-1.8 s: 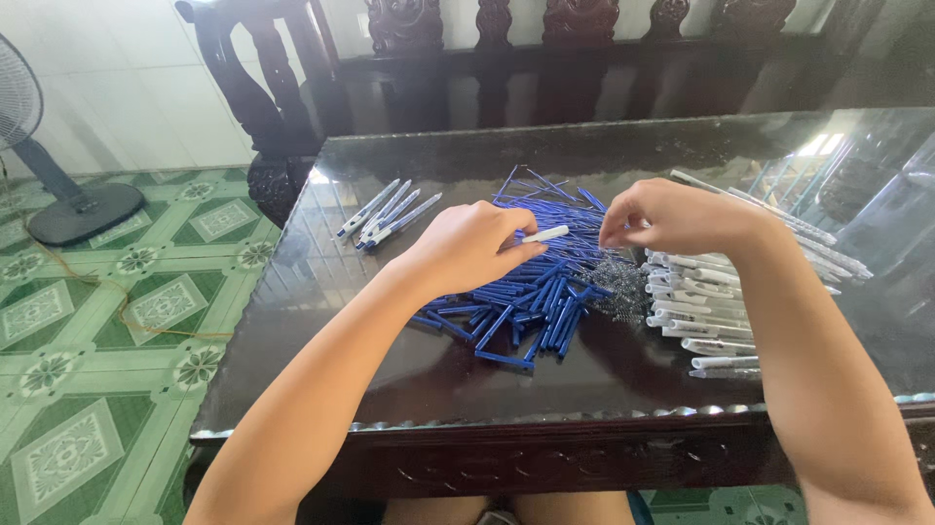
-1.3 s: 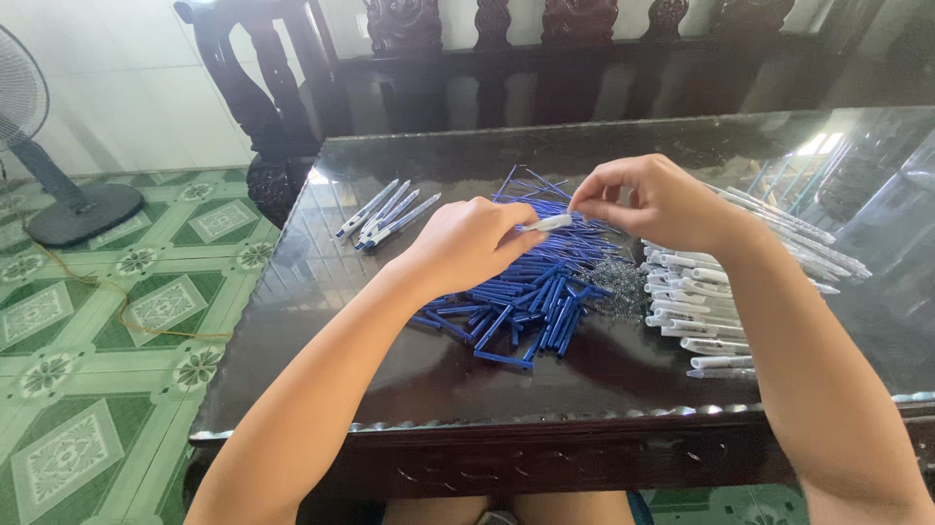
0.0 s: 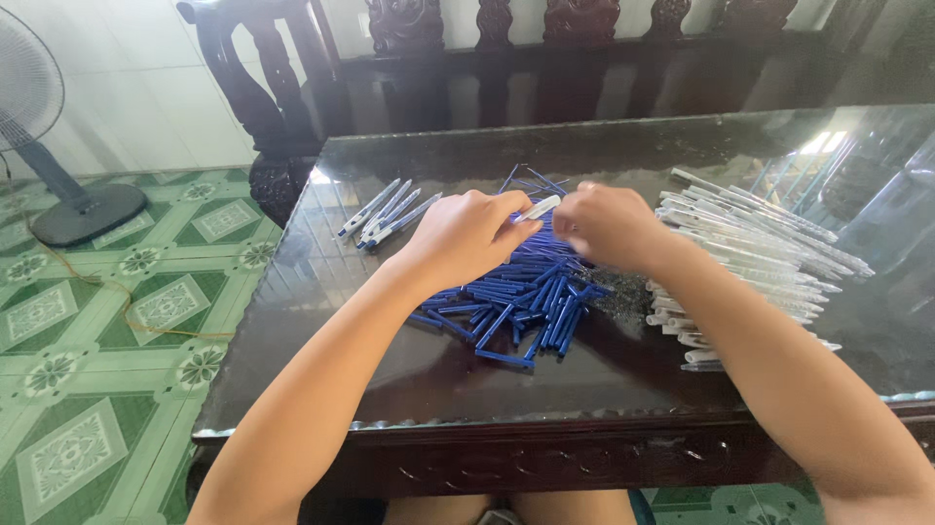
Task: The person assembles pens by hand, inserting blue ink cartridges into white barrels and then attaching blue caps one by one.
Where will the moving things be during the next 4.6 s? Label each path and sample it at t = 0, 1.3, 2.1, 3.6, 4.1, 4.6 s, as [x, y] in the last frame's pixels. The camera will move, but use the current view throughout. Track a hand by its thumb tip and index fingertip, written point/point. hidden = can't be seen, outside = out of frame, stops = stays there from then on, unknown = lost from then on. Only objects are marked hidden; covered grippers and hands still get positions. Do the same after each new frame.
white pen barrel: [538, 210] hidden hidden hidden [509, 211] [506, 226]
blue ink cartridge: hidden [559, 162] [538, 183] [534, 186] hidden hidden
blue pen cap: hidden hidden [566, 171] [568, 170] [542, 192] [523, 223]
left hand: [523, 226]/[525, 218] [530, 170]/[547, 175] [521, 200]/[527, 211] [525, 202]/[539, 199] [529, 239]/[544, 177] [520, 238]/[541, 160]
right hand: [568, 244]/[569, 231] [528, 245]/[513, 201] [572, 204]/[561, 196] [594, 139]/[540, 170] [549, 201]/[556, 180] [538, 222]/[529, 221]

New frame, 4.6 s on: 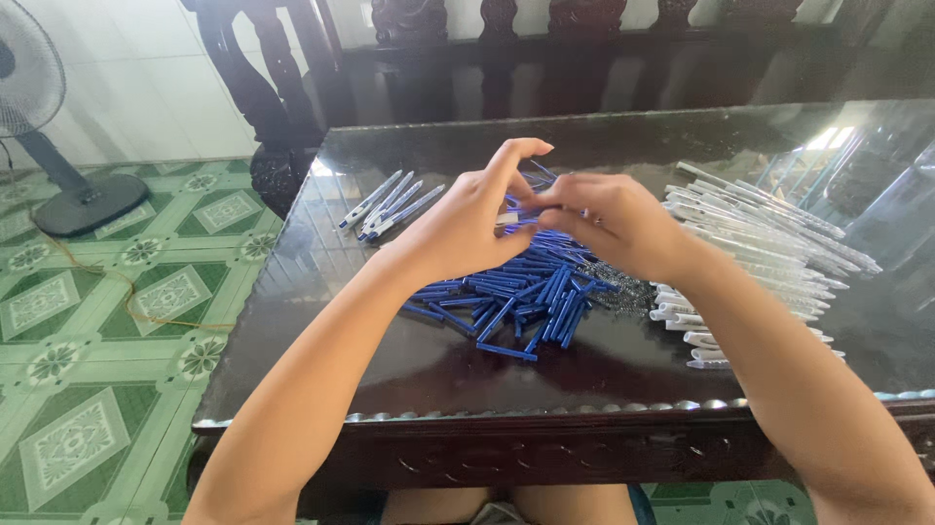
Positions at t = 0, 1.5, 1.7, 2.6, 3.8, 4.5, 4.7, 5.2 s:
white pen barrel: [510, 219] [542, 182] [545, 183] [544, 179] hidden hidden hidden hidden
left hand: [524, 230]/[546, 151] [525, 203]/[501, 209] [529, 203]/[507, 202] [522, 202]/[504, 215] [375, 190]/[368, 189] [396, 178]/[382, 175] [436, 166]/[421, 171] [564, 247]/[563, 246]
right hand: [543, 215]/[533, 213] [580, 157]/[598, 218] [581, 156]/[604, 217] [582, 169]/[582, 194] [632, 159]/[641, 176] [673, 211]/[677, 211] [675, 118]/[670, 122] [605, 211]/[605, 242]

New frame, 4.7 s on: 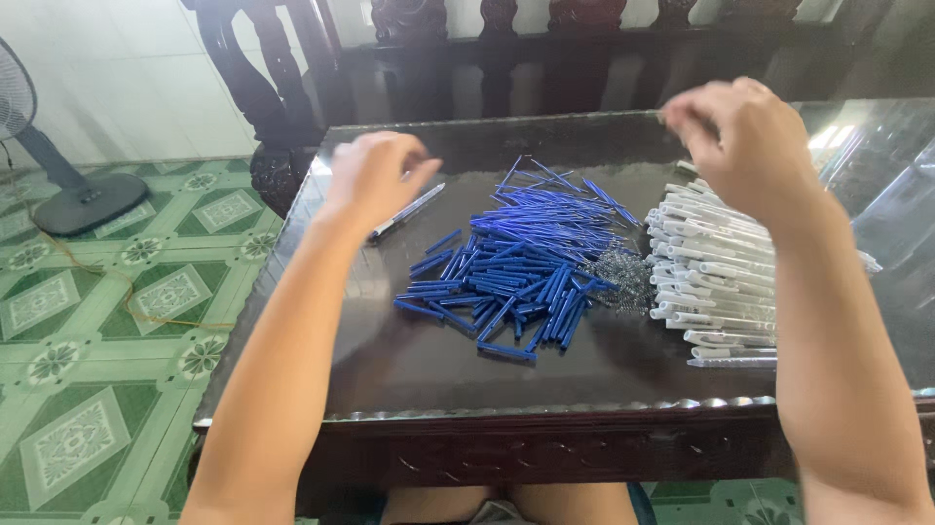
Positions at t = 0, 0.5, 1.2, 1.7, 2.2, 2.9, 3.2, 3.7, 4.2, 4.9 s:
white pen barrel: hidden [572, 218] [571, 223] [572, 225] [574, 199] [572, 191] [560, 177] [522, 145] [521, 174] [549, 185]
left hand: [437, 163]/[422, 168] [564, 244]/[563, 243] [563, 242]/[553, 255] [560, 244]/[551, 255] [566, 220]/[578, 221] [565, 214]/[579, 206] [554, 205]/[569, 189] [521, 159]/[540, 169] [521, 169]/[538, 119] [548, 194]/[567, 178]
right hand: [675, 114]/[670, 119] [605, 208]/[606, 239] [619, 276]/[617, 268] [617, 216]/[597, 198] [600, 155]/[602, 138] [606, 162]/[606, 135] [603, 142]/[586, 110] [556, 253]/[563, 243] [555, 249]/[556, 241] [659, 96]/[629, 133]

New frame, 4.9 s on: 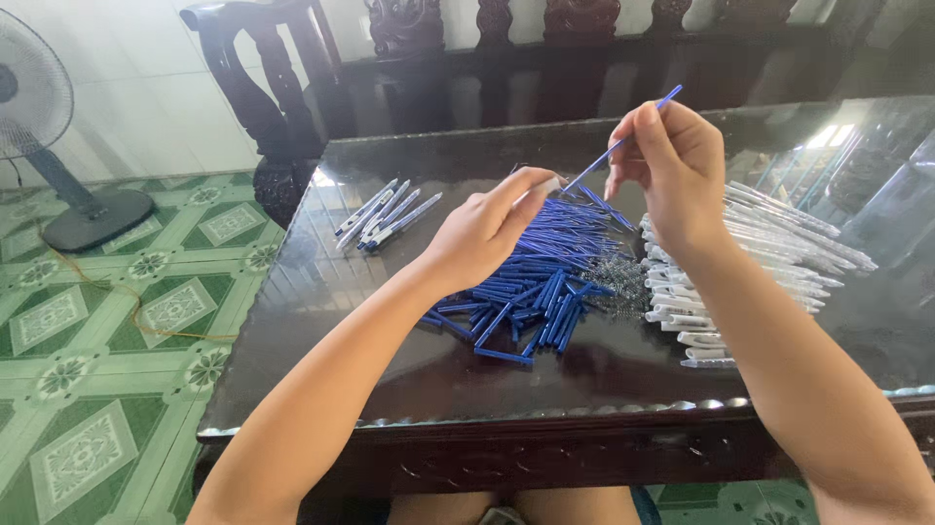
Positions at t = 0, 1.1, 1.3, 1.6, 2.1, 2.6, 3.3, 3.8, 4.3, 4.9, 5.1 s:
white pen barrel: [539, 191] hidden hidden hidden [509, 202] [504, 198] [515, 211] [479, 170] [394, 185] hidden hidden
blue ink cartridge: [621, 140] [508, 141] [520, 152] [524, 158] [537, 176] [539, 178] hidden hidden hidden hidden hidden
blue pen cap: hidden hidden hidden hidden [605, 120] [576, 160] [524, 163] [492, 164] hidden hidden hidden
left hand: [539, 199]/[557, 183] [497, 151]/[507, 172] [508, 160]/[516, 182] [514, 169]/[519, 186] [542, 190]/[546, 198] [539, 185]/[542, 198] [530, 230]/[534, 140] [485, 179]/[491, 174] [397, 196]/[382, 209] [411, 188]/[399, 179] [436, 177]/[430, 167]
right hand: [644, 101]/[616, 138] [523, 267]/[516, 258] [515, 279]/[519, 269] [539, 218]/[536, 206] [589, 146]/[579, 135] [553, 180]/[559, 165] [536, 203]/[536, 206] [579, 179]/[584, 185] [652, 205]/[658, 214] [675, 243]/[675, 235] [673, 182]/[672, 187]

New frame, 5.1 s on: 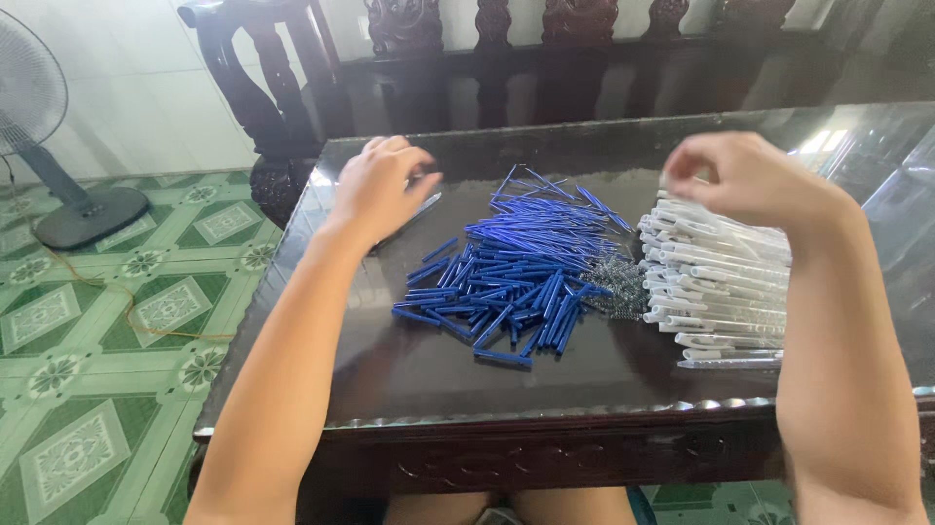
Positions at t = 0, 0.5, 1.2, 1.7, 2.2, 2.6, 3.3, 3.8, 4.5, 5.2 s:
white pen barrel: [701, 214] [565, 204] [554, 230] [550, 215] [550, 205] [546, 200] [549, 207] [547, 204] hidden hidden
blue ink cartridge: hidden hidden hidden hidden hidden hidden [624, 122] [624, 130] [538, 160] [535, 167]
left hand: [435, 178]/[429, 168] [562, 251]/[563, 231] [520, 244]/[524, 242] [521, 239]/[517, 237] [522, 237]/[525, 235] [521, 229]/[520, 230] [516, 237]/[517, 242] [520, 230]/[519, 238] [520, 178]/[535, 181] [526, 178]/[527, 209]
right hand: [669, 185]/[668, 190] [601, 149]/[573, 176] [595, 234]/[591, 226] [573, 183]/[579, 169] [567, 184]/[566, 161] [555, 264]/[560, 260] [600, 143]/[609, 139] [597, 147]/[604, 141] [543, 267]/[542, 238] [545, 291]/[544, 281]

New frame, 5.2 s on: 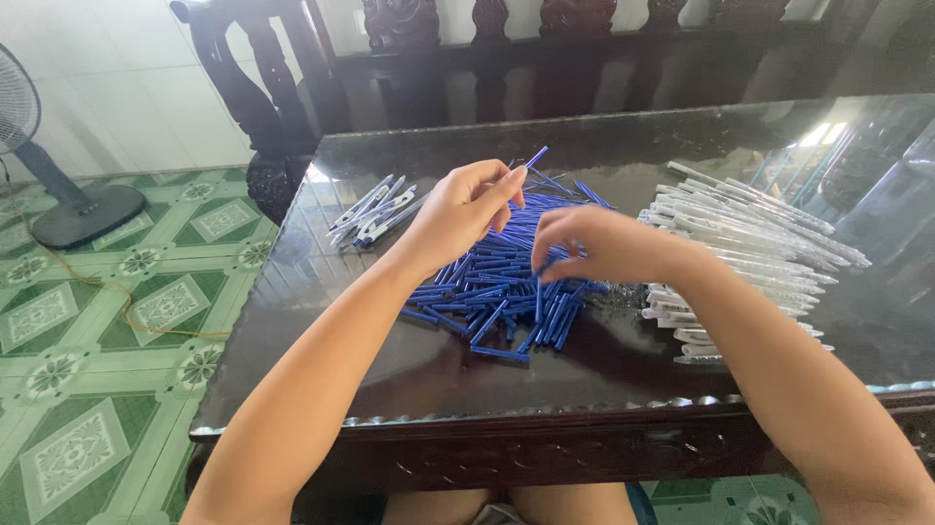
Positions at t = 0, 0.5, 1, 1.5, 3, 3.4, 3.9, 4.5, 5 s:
white pen barrel: hidden hidden hidden hidden [459, 157] [381, 183] hidden hidden hidden
blue ink cartridge: [533, 159] [550, 183] [553, 186] [534, 184] hidden hidden hidden hidden hidden
blue pen cap: hidden [596, 155] [589, 157] [564, 165] [472, 147] hidden hidden hidden hidden
white pen barrel: hidden hidden hidden hidden hidden hidden hidden [697, 217] [659, 193]
left hand: [523, 171]/[525, 202] [536, 194]/[539, 219] [539, 199]/[540, 220] [526, 189]/[535, 208] [451, 163]/[469, 146] [388, 196]/[379, 183] [390, 189]/[376, 178] [393, 185]/[379, 180] [475, 185]/[465, 168]
right hand: [544, 285]/[542, 275] [600, 155]/[592, 115] [597, 152]/[596, 138] [585, 146]/[575, 146] [568, 186]/[572, 191] [614, 176]/[612, 179] [654, 206]/[655, 192] [681, 222]/[680, 210] [624, 155]/[616, 150]

